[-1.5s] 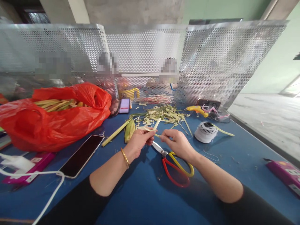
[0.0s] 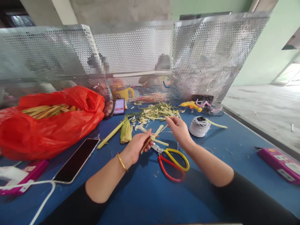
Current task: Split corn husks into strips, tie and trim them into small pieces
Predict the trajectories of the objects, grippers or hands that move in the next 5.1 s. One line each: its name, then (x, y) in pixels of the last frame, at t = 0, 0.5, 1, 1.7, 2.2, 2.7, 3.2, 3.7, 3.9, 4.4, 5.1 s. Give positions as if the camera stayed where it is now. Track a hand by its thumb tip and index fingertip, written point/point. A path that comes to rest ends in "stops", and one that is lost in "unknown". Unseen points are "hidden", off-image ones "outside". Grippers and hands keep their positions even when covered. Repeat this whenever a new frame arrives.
cross-shaped bundle of corn husk strips: (153, 137) (153, 139) (149, 135) (147, 129) (145, 130) (146, 131) (150, 130) (151, 129) (152, 131) (151, 135) (158, 148)
thin white string: (201, 147) (199, 148) (198, 149) (186, 145) (197, 149) (197, 149) (198, 149) hidden hidden hidden (200, 149)
left hand: (156, 131)/(157, 140) (161, 137)/(154, 146) (157, 134)/(151, 140) (152, 130)/(147, 126) (149, 131)/(149, 128) (151, 129)/(150, 132) (146, 124)/(147, 128) (141, 123)/(143, 127) (145, 122)/(147, 131) (154, 132)/(155, 135) (160, 144)/(158, 155)
right hand: (163, 119)/(163, 123) (155, 126)/(160, 133) (156, 134)/(159, 140) (148, 139)/(151, 148) (155, 129)/(158, 134) (153, 134)/(156, 142) (157, 127)/(158, 132) (159, 126)/(159, 130) (159, 126)/(159, 130) (158, 125)/(159, 127) (154, 132)/(159, 136)

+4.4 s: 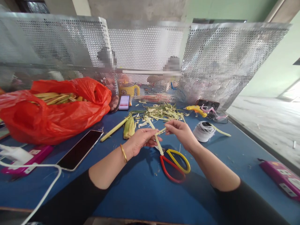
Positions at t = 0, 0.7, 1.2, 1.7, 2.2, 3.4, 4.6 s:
cross-shaped bundle of corn husk strips: (156, 134) (162, 148) (157, 132) (156, 131) (158, 133) stops
thin white string: hidden (205, 153) (197, 154) (193, 151) (200, 154) (201, 153) (202, 153)
left hand: (160, 131)/(160, 134) (164, 143)/(161, 154) (158, 133)/(159, 134) (160, 135)/(160, 132) (160, 135)/(161, 132) (164, 138)/(164, 138) (159, 136)/(160, 133)
right hand: (164, 125)/(165, 127) (160, 132)/(164, 136) (160, 133)/(159, 137) (151, 145)/(150, 146) (160, 131)/(163, 136) stops

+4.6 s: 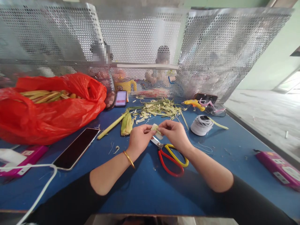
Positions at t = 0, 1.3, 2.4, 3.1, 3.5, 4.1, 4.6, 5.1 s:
cross-shaped bundle of corn husk strips: (156, 130) (157, 131) (162, 140) (160, 139) (154, 130) (156, 130) (153, 123) (154, 125)
thin white string: (200, 147) (201, 146) hidden (195, 147) (201, 147) (201, 147) (195, 147) (193, 146)
left hand: (157, 132)/(158, 129) (157, 133)/(158, 132) (163, 145)/(162, 148) (167, 143)/(161, 150) (160, 132)/(158, 138) (160, 132)/(157, 138) (152, 126)/(155, 126) (162, 129)/(158, 130)
right hand: (158, 129)/(159, 131) (158, 132)/(157, 129) (157, 130)/(162, 135) (157, 128)/(161, 133) (158, 126)/(161, 132) (161, 124)/(164, 130) (152, 132)/(156, 135) (155, 133)/(156, 137)

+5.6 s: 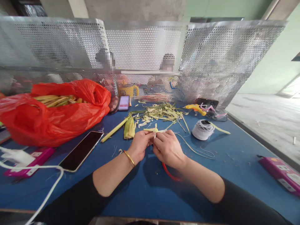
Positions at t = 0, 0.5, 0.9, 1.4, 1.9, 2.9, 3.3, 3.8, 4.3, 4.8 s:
cross-shaped bundle of corn husk strips: (155, 131) (154, 131) (155, 131) (156, 133) (158, 134) (162, 143) (157, 136) (159, 136) (156, 127) (155, 128)
thin white string: (194, 150) (200, 152) (201, 152) (202, 151) (201, 152) (197, 150) (204, 152) (204, 152) (192, 148) (191, 149)
left hand: (163, 134)/(158, 136) (155, 130)/(155, 132) (161, 131)/(156, 135) (161, 131)/(157, 136) (164, 135)/(161, 139) (165, 145)/(164, 152) (162, 137)/(161, 142) (162, 134)/(160, 140) (160, 131)/(161, 129) (159, 131)/(161, 132)
right hand: (155, 143)/(155, 147) (158, 132)/(161, 135) (158, 136)/(164, 142) (160, 131)/(161, 132) (160, 130)/(164, 135) (159, 133)/(162, 138) (160, 132)/(159, 136) (163, 129)/(161, 130) (152, 137)/(155, 147) (154, 141)/(156, 148)

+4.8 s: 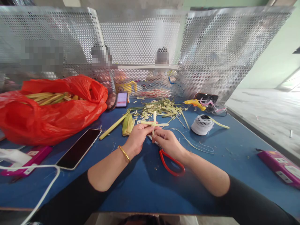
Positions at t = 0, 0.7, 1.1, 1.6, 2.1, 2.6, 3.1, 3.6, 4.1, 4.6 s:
cross-shaped bundle of corn husk strips: (154, 124) (152, 126) (156, 130) (154, 128) (159, 135) (164, 145) (164, 144) (155, 128) (156, 128) (151, 127)
long pale corn husk leaf: (220, 124) (220, 124) (220, 124) (220, 124) (220, 124) (220, 124) (220, 124) (220, 124) (220, 124) (213, 121)
thin white string: (191, 144) (204, 146) (195, 138) (202, 138) (203, 139) (203, 139) (203, 139) (204, 139) (197, 136) (205, 135)
left hand: (158, 127)/(160, 128) (155, 123)/(156, 125) (162, 130)/(159, 132) (159, 124)/(156, 132) (166, 135)/(161, 142) (170, 139)/(164, 151) (170, 140)/(163, 149) (159, 127)/(158, 130) (163, 130)/(157, 126) (156, 126)/(153, 132)
right hand: (153, 137)/(155, 144) (161, 126)/(162, 127) (160, 134)/(160, 141) (164, 124)/(163, 136) (161, 130)/(164, 135) (159, 132)/(161, 137) (163, 127)/(163, 133) (168, 122)/(167, 127) (156, 139)/(160, 147) (217, 121)/(210, 113)

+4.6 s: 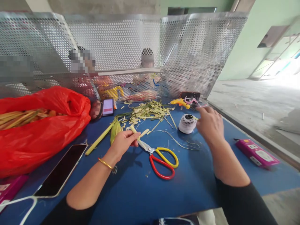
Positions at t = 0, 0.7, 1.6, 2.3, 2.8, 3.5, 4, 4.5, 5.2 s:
cross-shaped bundle of corn husk strips: (137, 136) (132, 154) stops
long pale corn husk leaf: (194, 120) (177, 119) (153, 132) (158, 132) (152, 137) (140, 133) (136, 128) (136, 128) (137, 138)
scissors with red and yellow handles: (158, 157) (158, 157) (158, 157) (158, 157) (158, 157) (157, 157) (165, 145) (163, 146) (163, 147)
thin white string: (180, 143) (169, 137) stops
left hand: (142, 133)/(140, 139) (136, 148)/(137, 140) (155, 141)/(147, 143) (154, 145)/(149, 147) (156, 141)/(152, 144) (144, 134)/(144, 134) (137, 129)/(136, 130) (137, 129)/(137, 130) (143, 133)/(141, 134)
right hand: (198, 120)/(192, 113) (176, 113)/(173, 115) (146, 133)/(149, 135) (157, 125)/(157, 127) (154, 127)/(155, 130) (164, 157)/(160, 149) (164, 152)/(158, 142) (158, 155)/(156, 147) (156, 154)/(159, 155)

